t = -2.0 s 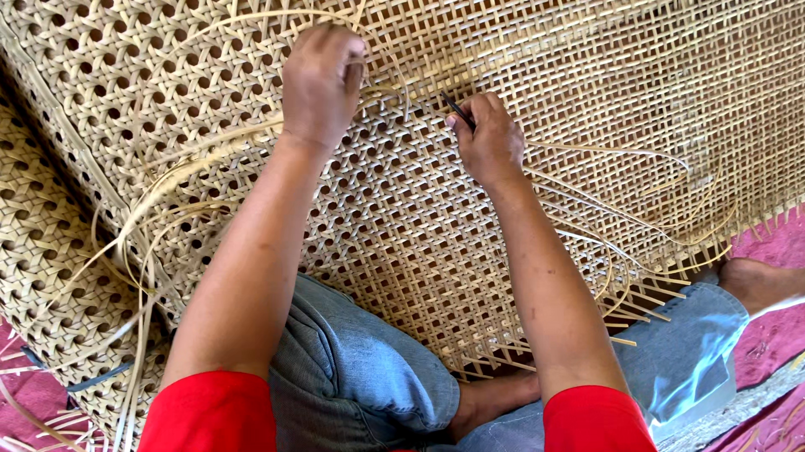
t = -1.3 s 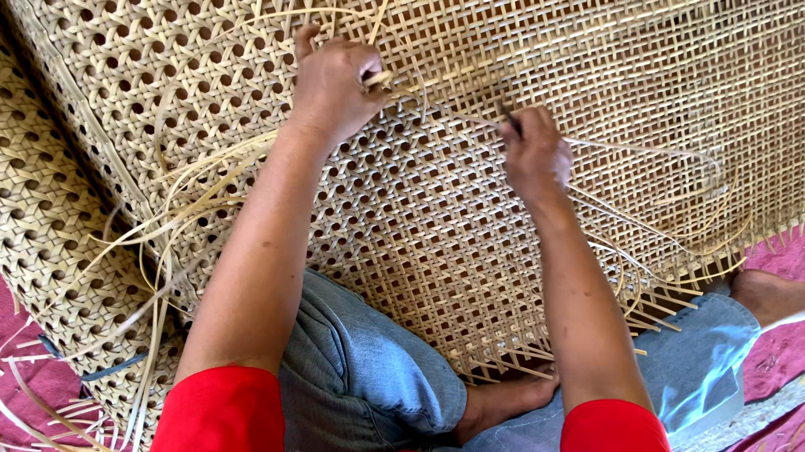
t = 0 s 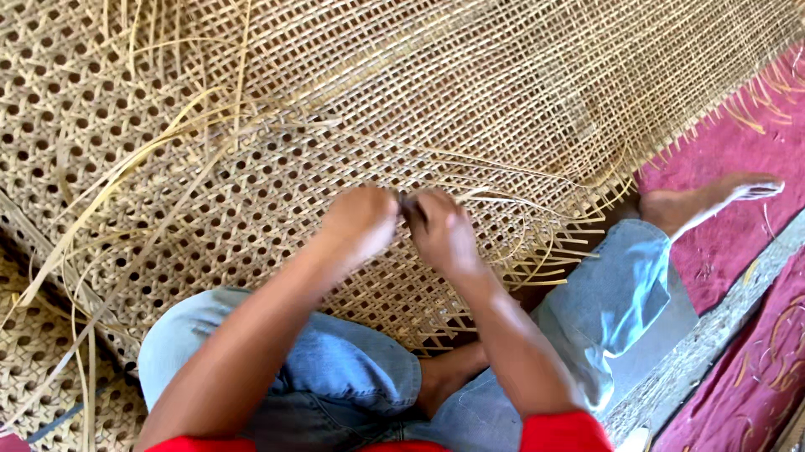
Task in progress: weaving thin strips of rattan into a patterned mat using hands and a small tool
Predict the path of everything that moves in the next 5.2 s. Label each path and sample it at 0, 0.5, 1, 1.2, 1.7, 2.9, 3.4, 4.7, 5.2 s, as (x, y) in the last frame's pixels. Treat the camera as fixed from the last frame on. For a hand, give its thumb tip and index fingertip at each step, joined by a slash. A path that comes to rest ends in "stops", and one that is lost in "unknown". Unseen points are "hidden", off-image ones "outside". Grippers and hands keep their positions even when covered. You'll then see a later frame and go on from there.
small metal tool with orange handle: (414, 211) (373, 113) (353, 92) (348, 94) (430, 119) (374, 105) (456, 124) (474, 145) (394, 113)
long thin rattan strip: (484, 192) (473, 160) (457, 157) (466, 159) (478, 163) (481, 159) (491, 161) (435, 145) (496, 162)
left hand: (395, 217)/(387, 230) (334, 134)/(329, 135) (312, 143)/(308, 149) (311, 142)/(314, 148) (312, 140)/(318, 142) (339, 144)/(338, 126) (327, 148)/(333, 156) (400, 145)/(407, 137) (358, 147)/(356, 143)
right hand: (404, 210)/(405, 211) (362, 125)/(362, 126) (335, 130)/(350, 124) (331, 124)/(354, 118) (362, 121)/(376, 131) (351, 134)/(382, 112) (396, 124)/(398, 139) (457, 149)/(469, 147) (384, 135)/(401, 133)

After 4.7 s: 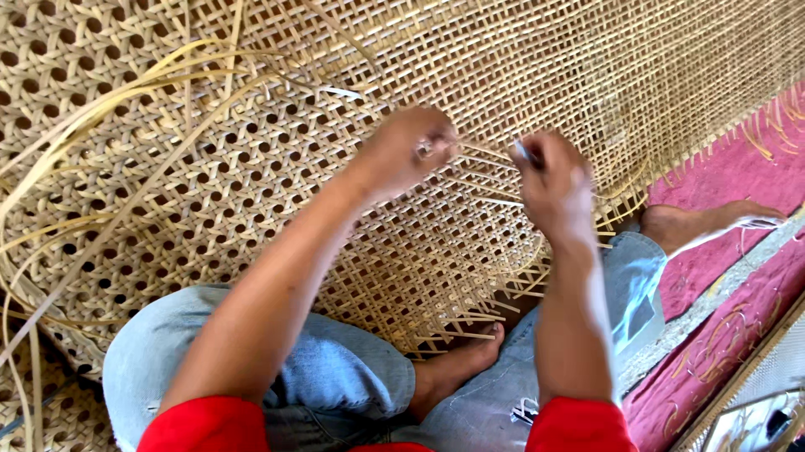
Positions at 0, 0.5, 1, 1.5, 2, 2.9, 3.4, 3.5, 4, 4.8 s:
small metal tool with orange handle: (528, 154) (428, 92) (519, 131) (450, 113) (608, 143) (464, 117) (535, 135) (534, 146) (461, 113) (470, 121)
long thin rattan strip: (484, 149) (541, 171) (550, 176) (532, 168) (507, 121) (558, 174) (565, 176) (565, 176) (552, 170) (562, 174)
left hand: (445, 146)/(454, 137) (381, 129)/(379, 125) (383, 134)/(385, 131) (394, 122)/(401, 126) (409, 129)/(416, 112) (412, 123)/(414, 144) (399, 124)/(411, 127) (407, 123)/(417, 120) (444, 119)/(434, 120) (334, 93)/(342, 89)
right hand: (507, 156)/(521, 155) (411, 117)/(432, 118) (440, 126)/(454, 132) (428, 125)/(448, 120) (586, 129)/(589, 130) (442, 106)/(458, 118) (468, 142)/(478, 147) (456, 126)/(462, 148) (456, 123)/(464, 122) (461, 131)/(470, 136)

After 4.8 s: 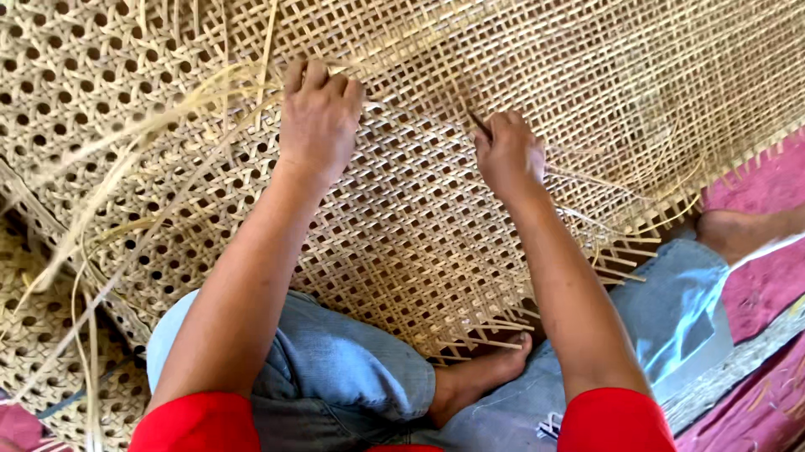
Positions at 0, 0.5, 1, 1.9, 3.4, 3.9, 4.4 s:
left hand: (342, 105)/(349, 100) (437, 131)/(435, 128) (375, 128)/(377, 115) (212, 291)/(211, 244) (256, 390)/(203, 360) (290, 411)/(217, 381) (353, 334)/(325, 319)

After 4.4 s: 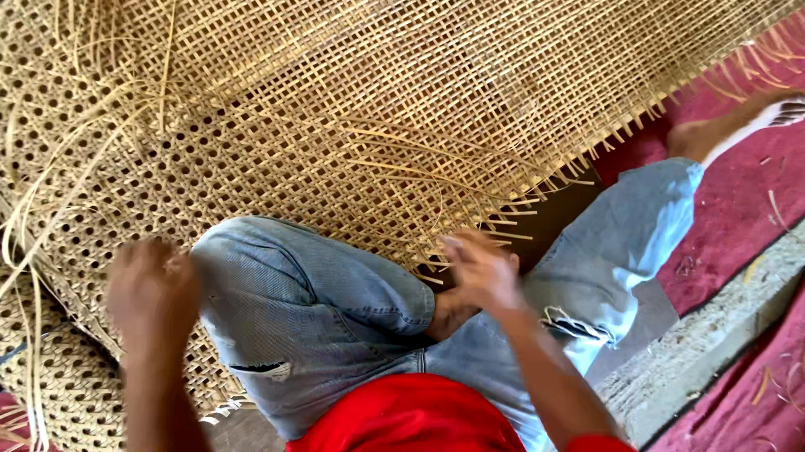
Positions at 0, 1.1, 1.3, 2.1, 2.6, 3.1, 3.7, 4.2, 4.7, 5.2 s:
small metal tool with orange handle: hidden (451, 190) (424, 187) (468, 210) (473, 192) (464, 188) (411, 179) (442, 186) (411, 166) (486, 191)
thin rattan strip: hidden (426, 205) (365, 176) (379, 168) (385, 182) (382, 187) (384, 185) (415, 186) (390, 183) (399, 186)
left hand: (188, 259)/(175, 253) (402, 218)/(394, 219) (395, 205)/(390, 200) (362, 171)/(358, 171) (377, 186)/(365, 189) (371, 194)/(366, 200) (367, 179)/(366, 181) (391, 183)/(398, 173) (375, 193)/(376, 188) (378, 189)/(384, 197)
right hand: (461, 265)/(456, 239) (440, 199)/(446, 199) (416, 192)/(422, 191) (409, 192)/(416, 198) (410, 185)/(420, 189) (406, 179)/(412, 196) (401, 184)/(414, 186) (426, 189)/(430, 193) (396, 186)/(407, 188) (426, 182)/(433, 194)

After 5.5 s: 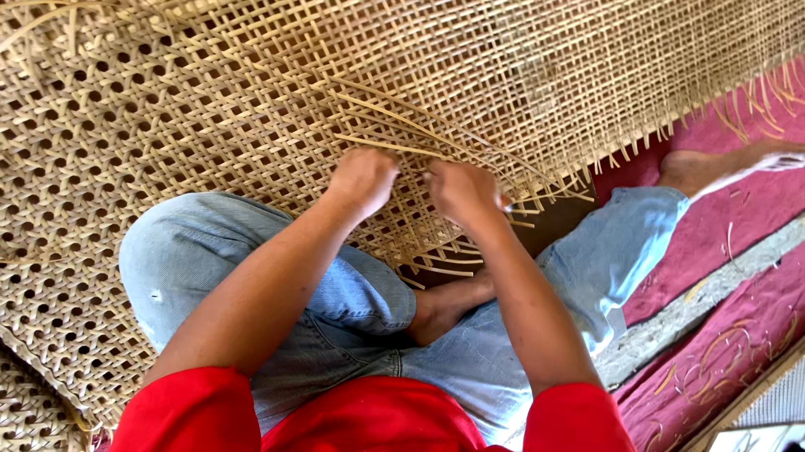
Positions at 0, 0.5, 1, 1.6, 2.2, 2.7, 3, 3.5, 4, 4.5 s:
small metal tool with orange handle: (502, 203) (446, 170) (593, 225) (454, 190) (443, 172) (514, 216) (446, 187) (518, 222) (446, 178) (439, 169)
thin rattan strip: (409, 173) (412, 171) (494, 194) (430, 195) (416, 182) (413, 182) (420, 180) (416, 180) (428, 181) (428, 177)
left hand: (380, 181)/(384, 189) (367, 178)/(370, 165) (381, 172)/(389, 177) (412, 209)/(398, 208) (386, 202)/(385, 205) (396, 202)/(386, 205) (397, 197)/(394, 204) (392, 193)/(391, 203) (407, 191)/(403, 203) (421, 191)/(422, 176)
right hand: (435, 185)/(436, 192) (433, 179)/(442, 178) (577, 220)/(580, 226) (449, 203)/(450, 205) (434, 179)/(450, 187) (455, 193)/(454, 200) (458, 197)/(458, 205) (457, 192)/(457, 205) (433, 178)/(444, 168) (432, 176)/(442, 172)

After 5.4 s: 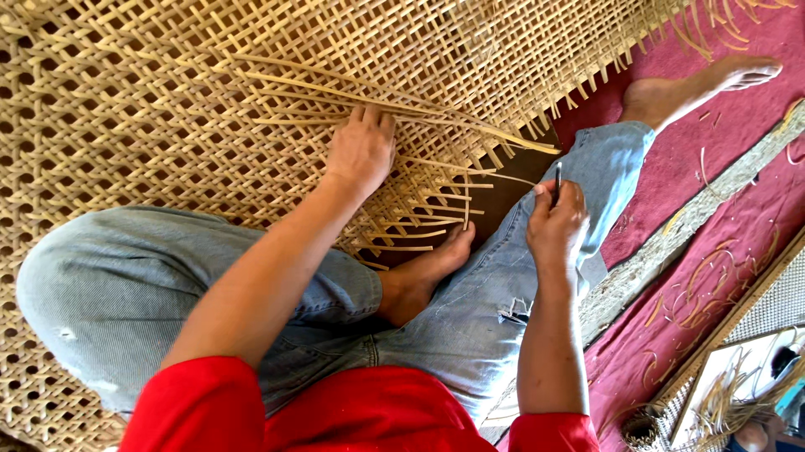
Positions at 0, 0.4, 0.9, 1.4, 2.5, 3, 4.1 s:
small metal tool with orange handle: (557, 186) (556, 183) (558, 185) (545, 183) (494, 179) (417, 149) (449, 158)
thin rattan strip: (472, 171) (480, 166) (492, 172) (478, 185) (375, 173) (388, 165) (423, 164)
left hand: (388, 138)/(383, 133) (402, 140)/(396, 119) (423, 122)/(422, 107) (440, 199)/(432, 192) (358, 190)/(349, 191) (367, 178)/(368, 186) (406, 180)/(411, 174)
right hand: (540, 186)/(545, 191) (542, 182)/(546, 187) (543, 183)/(548, 189) (521, 184)/(525, 186) (419, 164)/(428, 171) (415, 156)/(420, 155) (437, 170)/(441, 171)

